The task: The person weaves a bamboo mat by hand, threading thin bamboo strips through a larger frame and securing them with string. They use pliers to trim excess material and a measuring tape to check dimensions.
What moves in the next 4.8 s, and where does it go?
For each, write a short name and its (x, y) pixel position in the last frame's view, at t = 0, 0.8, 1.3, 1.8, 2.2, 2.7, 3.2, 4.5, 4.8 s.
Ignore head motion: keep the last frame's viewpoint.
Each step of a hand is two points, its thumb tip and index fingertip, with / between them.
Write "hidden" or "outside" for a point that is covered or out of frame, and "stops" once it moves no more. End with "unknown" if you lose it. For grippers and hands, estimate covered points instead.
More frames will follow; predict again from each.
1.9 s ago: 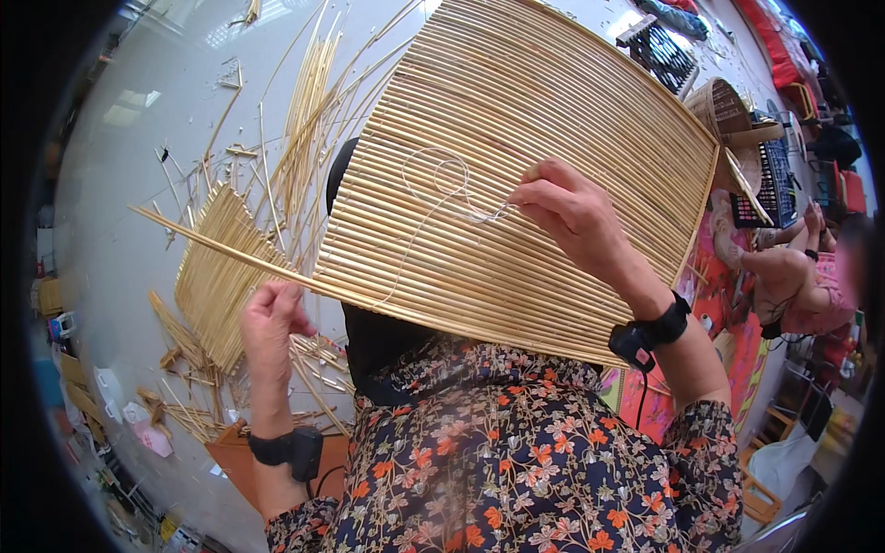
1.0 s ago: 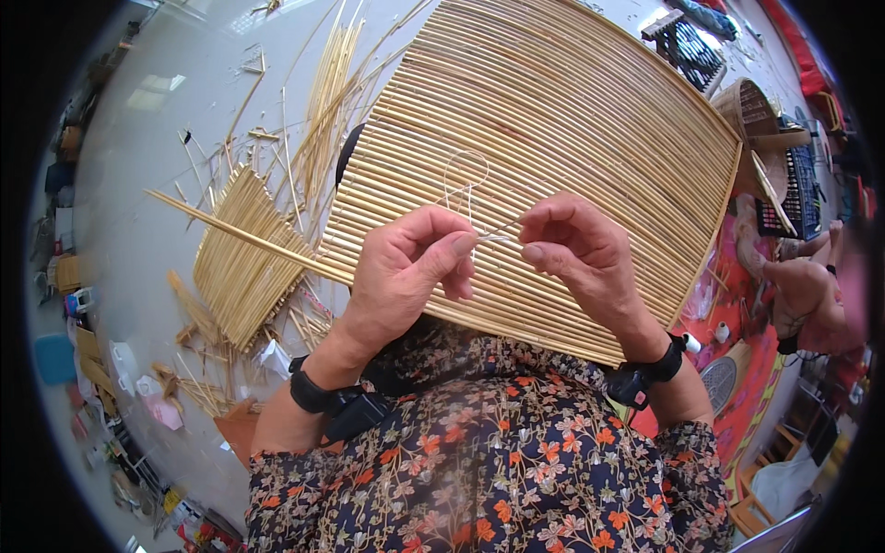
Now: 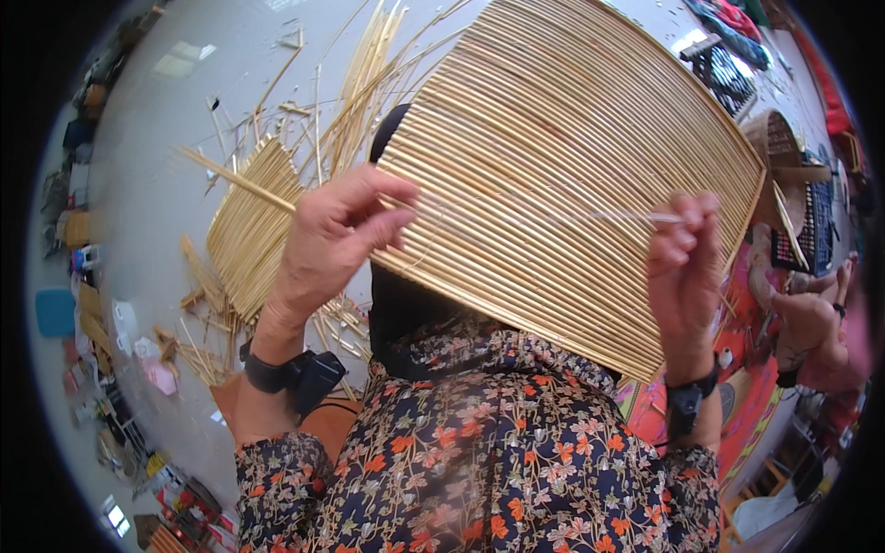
large bamboo stick mat: (574, 180) (565, 176) (581, 155) (576, 172) (578, 168) (579, 166) (580, 165) (580, 158) (581, 153)
white string with needle: (532, 217) (461, 271) (529, 240) (592, 225) (582, 223) (575, 223) (572, 225) (566, 200) (567, 198)
long thin bamboo stick: (263, 192) (299, 209) (332, 197) (354, 242) (352, 242) (351, 242) (352, 242) (355, 238) (351, 234)
left hand: (401, 217)/(407, 196) (388, 244)/(408, 246) (428, 225)/(447, 220) (456, 247)/(468, 246) (456, 249)/(467, 251) (456, 251)/(466, 250) (459, 253)/(468, 251) (464, 249)/(477, 265) (461, 245)/(476, 264)
right hand: (721, 213)/(710, 206) (479, 268)/(476, 260) (552, 218)/(546, 215) (534, 273)/(534, 265) (527, 288)/(514, 274) (530, 293)/(507, 270) (530, 293)/(519, 281) (517, 271)/(517, 265) (499, 270)/(501, 263)

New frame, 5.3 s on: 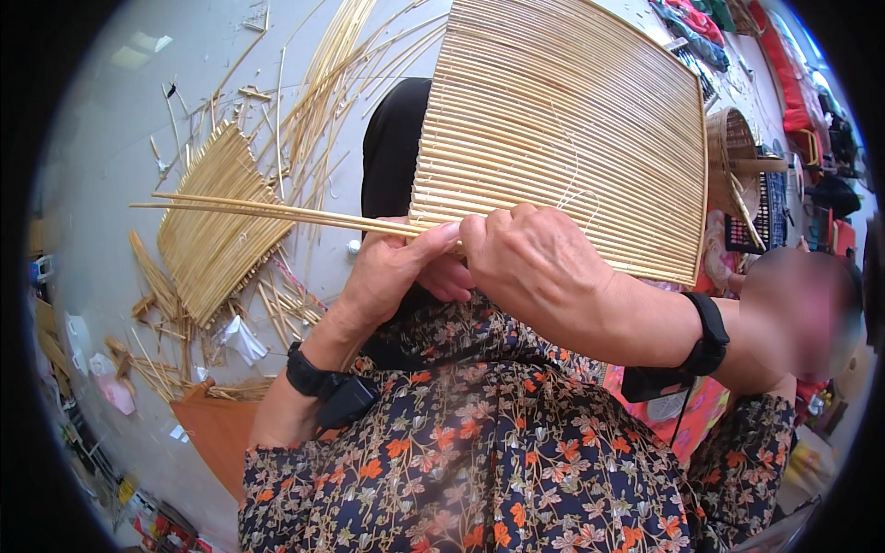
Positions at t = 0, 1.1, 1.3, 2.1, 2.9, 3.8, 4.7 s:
large bamboo stick mat: (564, 138) (580, 136) (576, 144) (604, 156) (601, 153) (596, 141) (571, 143)
white string with needle: (573, 187) (576, 188) (562, 200) (558, 189) (559, 189) (536, 173) (540, 279)
long thin bamboo stick: (325, 216) (327, 203) (335, 221) (369, 237) (371, 250) (352, 247) (358, 277)
left hand: (447, 226)/(465, 242) (427, 210)/(448, 234) (441, 220)/(460, 244) (473, 217)/(491, 252) (473, 228)/(497, 257) (458, 220)/(482, 250) (476, 239)/(491, 240)
right hand: (476, 256)/(496, 244) (464, 239)/(471, 220) (552, 261)/(552, 244) (493, 251)/(491, 217) (489, 256)/(492, 219) (514, 240)/(509, 225) (630, 308)/(631, 310)

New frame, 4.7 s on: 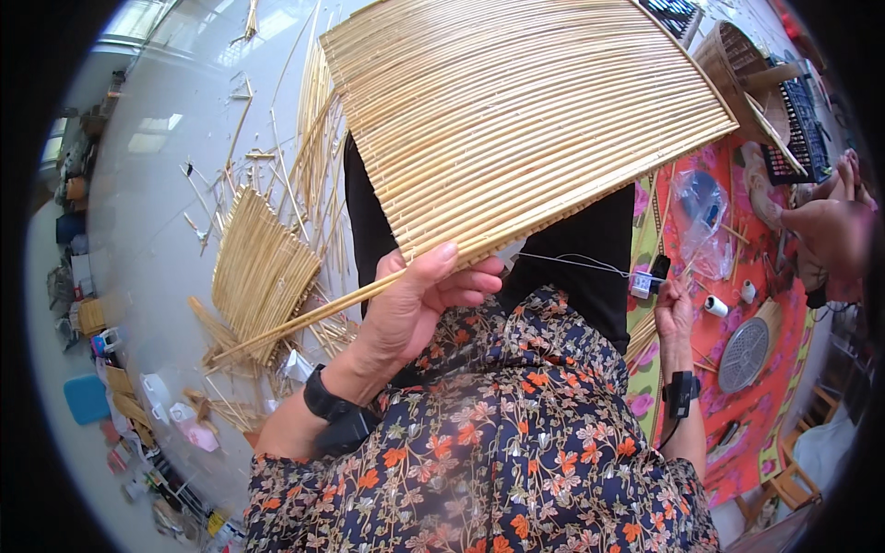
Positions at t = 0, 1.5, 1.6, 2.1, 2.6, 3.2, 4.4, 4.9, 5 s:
large bamboo stick mat: (519, 111) (471, 129) (465, 126) (452, 121) (451, 119) (454, 92) (449, 93) (454, 81) (454, 80)
white string with needle: (581, 263) (368, 280) (362, 277) (353, 288) (336, 306) stops
long thin bamboo stick: (339, 303) (286, 274) (283, 273) (282, 275) (281, 274) (285, 273) (273, 276) (265, 275) (262, 277)
left hand: (441, 242)/(471, 238) (353, 284)/(363, 261) (351, 283)/(362, 260) (350, 285)/(362, 262) (349, 283)/(364, 260) (356, 281)/(369, 257) stops
right hand: (682, 274)/(683, 276) (440, 287)/(417, 267) (443, 288)/(419, 268) (450, 295)/(422, 273) (463, 261)/(437, 256) (283, 243)/(283, 240) (263, 265)/(272, 276) (253, 269)/(263, 277) (250, 274)/(261, 279)

